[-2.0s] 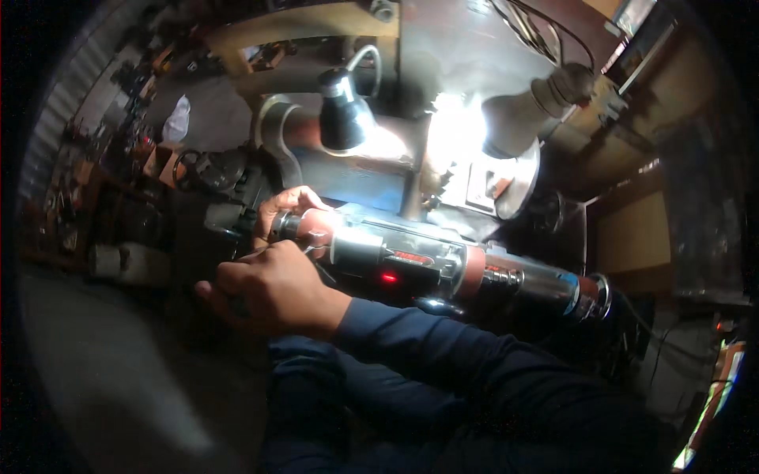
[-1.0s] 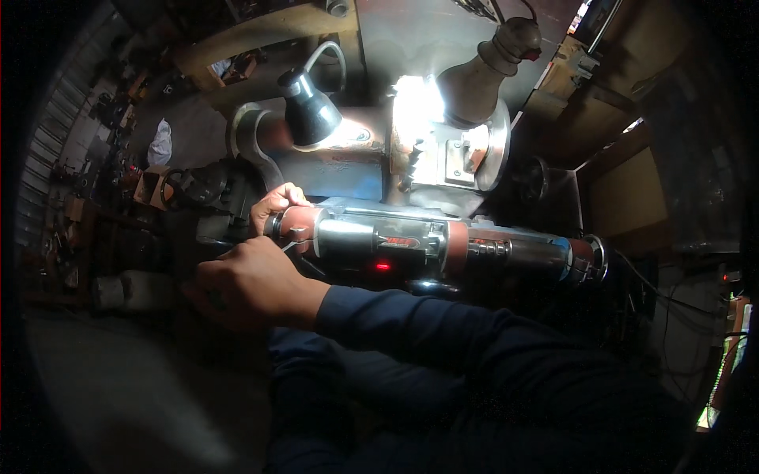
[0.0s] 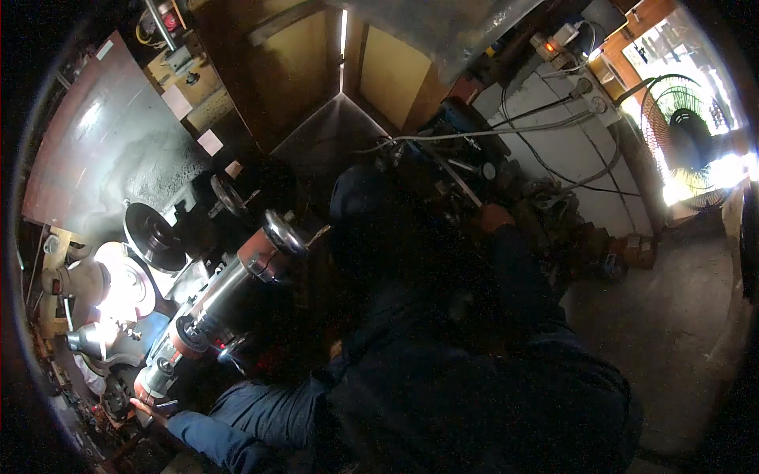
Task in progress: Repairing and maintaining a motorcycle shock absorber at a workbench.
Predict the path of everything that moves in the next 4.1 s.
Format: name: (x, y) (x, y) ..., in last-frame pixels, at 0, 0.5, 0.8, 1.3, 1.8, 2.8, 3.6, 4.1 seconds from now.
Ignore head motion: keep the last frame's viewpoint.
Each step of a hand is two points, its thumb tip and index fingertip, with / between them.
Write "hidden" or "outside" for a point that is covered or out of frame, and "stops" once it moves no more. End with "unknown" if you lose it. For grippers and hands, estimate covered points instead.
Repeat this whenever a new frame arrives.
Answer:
flat-blade screwdriver: (467, 191) (459, 187) (214, 295) (187, 313) (174, 323) hidden (128, 437) (140, 438)
left hand: (136, 395)/(134, 384) (135, 390)/(143, 377) (146, 404)/(135, 389) (131, 389)/(133, 376) (120, 389)/(121, 362) (174, 373)/(177, 343) (165, 349)/(169, 323) (162, 343)/(167, 323)
right hand: (475, 219)/(481, 215) (468, 202)/(464, 200) (221, 318)/(208, 291) (185, 346)/(179, 329) (186, 340)/(178, 321) (187, 348)/(178, 328) (82, 425)/(99, 425) (109, 437)/(120, 425)

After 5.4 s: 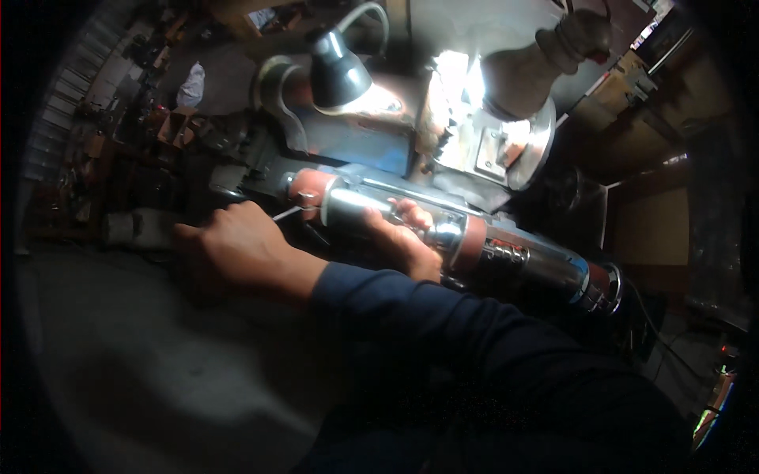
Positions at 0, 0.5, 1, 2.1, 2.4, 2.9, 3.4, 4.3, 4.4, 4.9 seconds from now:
flat-blade screwdriver: (273, 219) (274, 225) (270, 224) hidden hidden hidden hidden (502, 201) stops
round metal adjustment knob: (287, 184) (287, 184) (287, 184) (287, 184) (287, 184) (287, 184) (302, 170) (296, 182) (298, 179) (302, 180)
left hand: (361, 209)/(393, 203) (359, 215)/(400, 207) (355, 214)/(390, 207) (371, 216)/(403, 201) (373, 218)/(412, 192) (378, 226)/(389, 243) (304, 160)/(317, 168) (297, 165)/(307, 174) (317, 163)/(321, 189) (304, 169)/(309, 168)
right hand: (204, 252)/(188, 235) (193, 289)/(185, 274) (195, 272)/(180, 247) (224, 280)/(212, 257) (404, 251)/(397, 220) (426, 232)/(438, 219) (417, 237)/(435, 222) (420, 240)/(435, 225) (419, 240)/(436, 224) (423, 237)/(442, 225)

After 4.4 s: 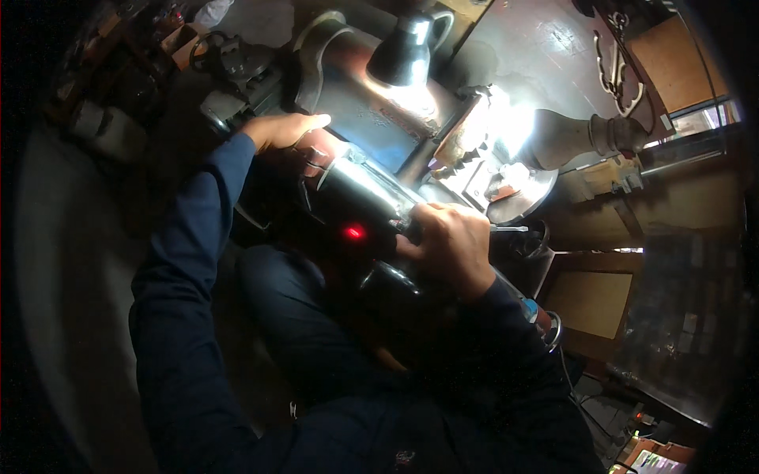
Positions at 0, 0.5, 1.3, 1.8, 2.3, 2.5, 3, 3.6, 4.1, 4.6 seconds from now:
left hand: (324, 129)/(316, 156) (313, 129)/(314, 131) (325, 114)/(322, 130) (307, 125)/(308, 133) (307, 130)/(311, 130) (334, 126)/(329, 137) (300, 135)/(311, 132) (316, 131)/(312, 139) (306, 128)/(306, 125) (301, 131)/(303, 134)

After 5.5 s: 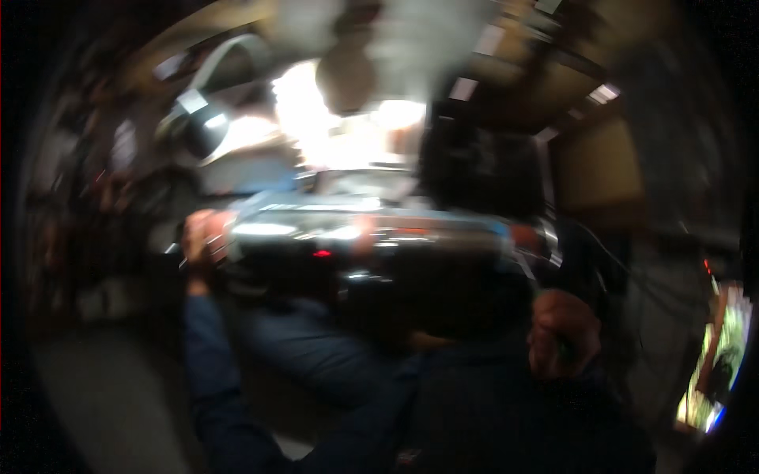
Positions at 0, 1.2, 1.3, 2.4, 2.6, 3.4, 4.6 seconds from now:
left hand: (200, 225)/(210, 215) (206, 215)/(211, 223) (204, 224)/(206, 222) (198, 231)/(205, 231) (225, 229)/(227, 243) (198, 271)/(206, 264) (350, 260)/(354, 259)
right hand: (525, 323)/(536, 299) (584, 314)/(587, 310) (585, 310)/(589, 307) (566, 253)/(576, 245) (568, 256)/(578, 248) (445, 328)/(443, 315) (647, 352)/(644, 342)

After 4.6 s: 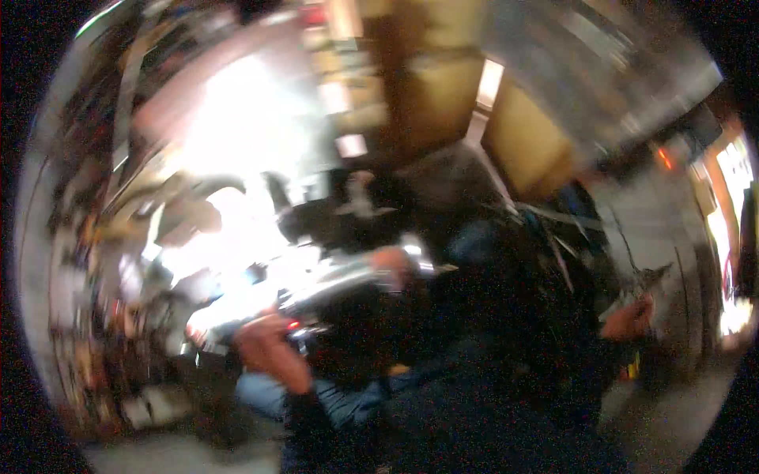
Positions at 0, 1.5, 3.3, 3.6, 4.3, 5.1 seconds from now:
off-white cloth rag: (642, 284) (271, 378) (247, 291) (226, 296) (196, 341) (209, 339)
left hand: (268, 322)/(274, 320) (208, 375)/(213, 370) (256, 314)/(262, 317) (265, 322)/(271, 323) (233, 331)/(243, 330) (185, 354)/(198, 354)
right hand: (646, 301)/(640, 290) (294, 330)/(286, 326) (244, 295)/(243, 288) (188, 287)/(190, 285) (125, 338)/(132, 344) (231, 326)/(233, 334)

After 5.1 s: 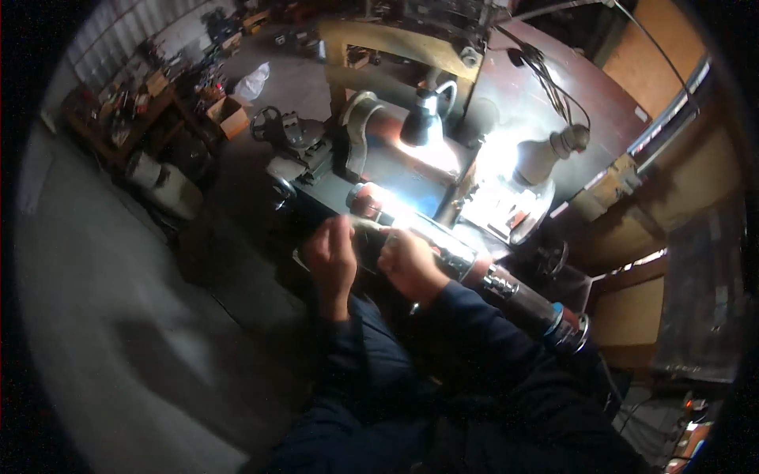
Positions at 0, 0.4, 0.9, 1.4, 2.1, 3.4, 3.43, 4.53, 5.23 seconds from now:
off-white cloth rag: (368, 226) (381, 225) (382, 236) (395, 283) (444, 289) hidden hidden hidden hidden
round metal adjustment knob: (356, 192) (356, 192) (356, 192) (356, 192) (356, 192) (349, 194) (346, 193) (332, 198) (339, 196)
left hand: (344, 215)/(349, 228) (379, 181)/(369, 183) (399, 185)/(385, 185) (375, 267)/(374, 272) (388, 378)/(381, 374) (358, 198)/(356, 199) (362, 200)/(359, 201) (328, 193)/(332, 192) (347, 183)/(344, 203)
right hand: (390, 236)/(383, 243) (379, 248)/(374, 257) (365, 266)/(363, 277) (378, 339)/(379, 344) (423, 348)/(419, 330) (599, 407)/(606, 402) (597, 398)/(604, 393) (565, 368)/(587, 365) (566, 365)/(587, 364)

